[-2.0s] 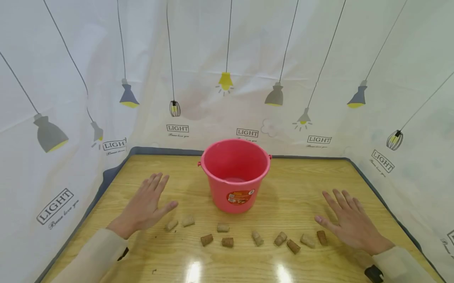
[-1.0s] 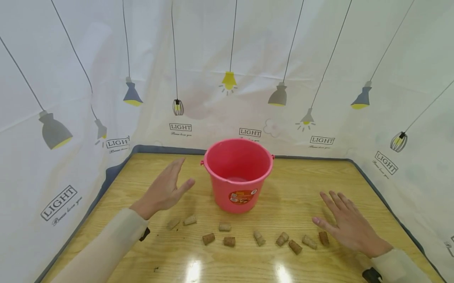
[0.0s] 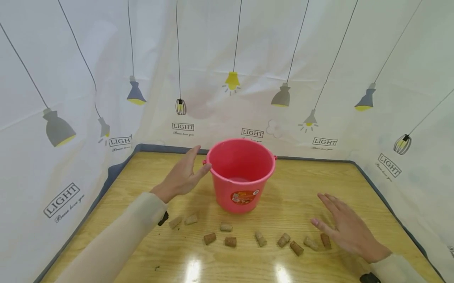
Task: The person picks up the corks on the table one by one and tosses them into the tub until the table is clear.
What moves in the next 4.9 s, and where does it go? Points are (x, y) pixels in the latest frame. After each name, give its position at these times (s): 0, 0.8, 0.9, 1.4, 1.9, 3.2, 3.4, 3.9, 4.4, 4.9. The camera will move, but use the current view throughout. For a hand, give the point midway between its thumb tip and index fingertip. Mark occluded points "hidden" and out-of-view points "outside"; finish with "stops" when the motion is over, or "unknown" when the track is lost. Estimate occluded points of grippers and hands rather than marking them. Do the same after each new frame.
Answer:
light tan cork: (311, 243) (311, 243) (311, 243) (311, 243) (311, 243) (309, 243) (309, 242) (306, 236) (302, 225) (300, 213)
left hand: (208, 154) (218, 152) stops
right hand: (312, 202) (311, 202) (310, 202) (308, 203) (304, 212) (303, 237) (303, 239) (300, 234) (296, 224) (294, 213)

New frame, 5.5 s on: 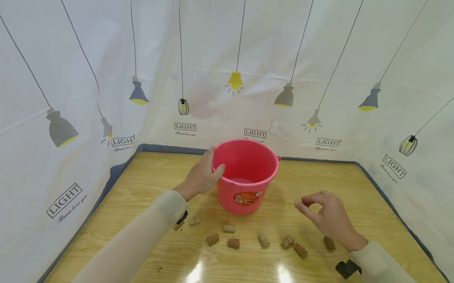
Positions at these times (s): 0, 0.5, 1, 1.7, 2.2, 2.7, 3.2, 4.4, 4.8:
light tan cork: (299, 202) (295, 192) (291, 184) (285, 172) (279, 162) (269, 159) (263, 160) hidden hidden
right hand: (295, 201) (292, 192) (288, 184) (282, 172) (277, 163) (267, 159) (261, 161) (264, 159) (270, 160)

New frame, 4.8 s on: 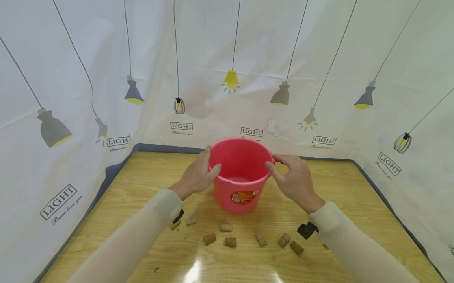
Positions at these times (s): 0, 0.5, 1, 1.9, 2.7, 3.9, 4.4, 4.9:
right hand: (267, 159) (273, 161) (282, 167) (295, 177) (306, 187) (318, 222) (321, 232) (321, 233)

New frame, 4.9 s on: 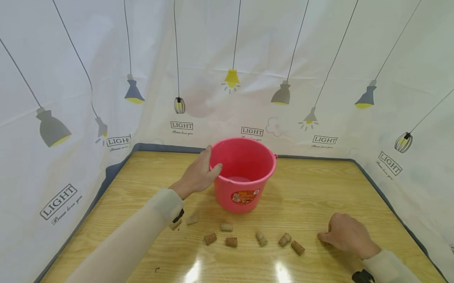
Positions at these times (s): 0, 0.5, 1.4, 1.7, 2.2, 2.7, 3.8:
dark brown cork: (326, 238) (324, 233) (312, 212) (308, 205) (299, 193) (293, 180) (279, 162)
right hand: (322, 233) (321, 232) (306, 213) (302, 206) (293, 194) (287, 182) (274, 164)

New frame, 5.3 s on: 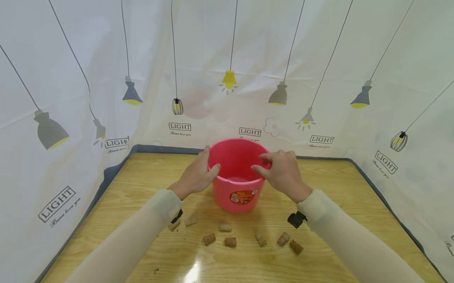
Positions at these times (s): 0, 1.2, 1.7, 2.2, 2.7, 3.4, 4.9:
right hand: (254, 163) (266, 165) (272, 170) (276, 176) (278, 186) (283, 195) (290, 227)

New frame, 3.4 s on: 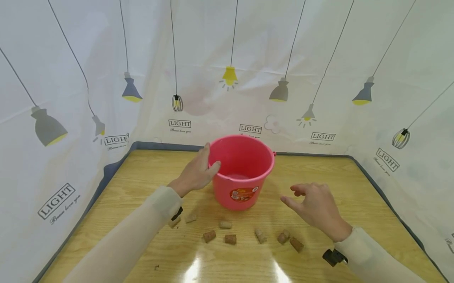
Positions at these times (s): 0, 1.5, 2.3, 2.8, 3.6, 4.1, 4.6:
brown cork: (297, 244) (297, 244) (295, 243) (295, 240) (292, 222) (290, 208) (287, 193)
right hand: (284, 192) (291, 225) (295, 239) (295, 238) (288, 222) (284, 209) (280, 194)

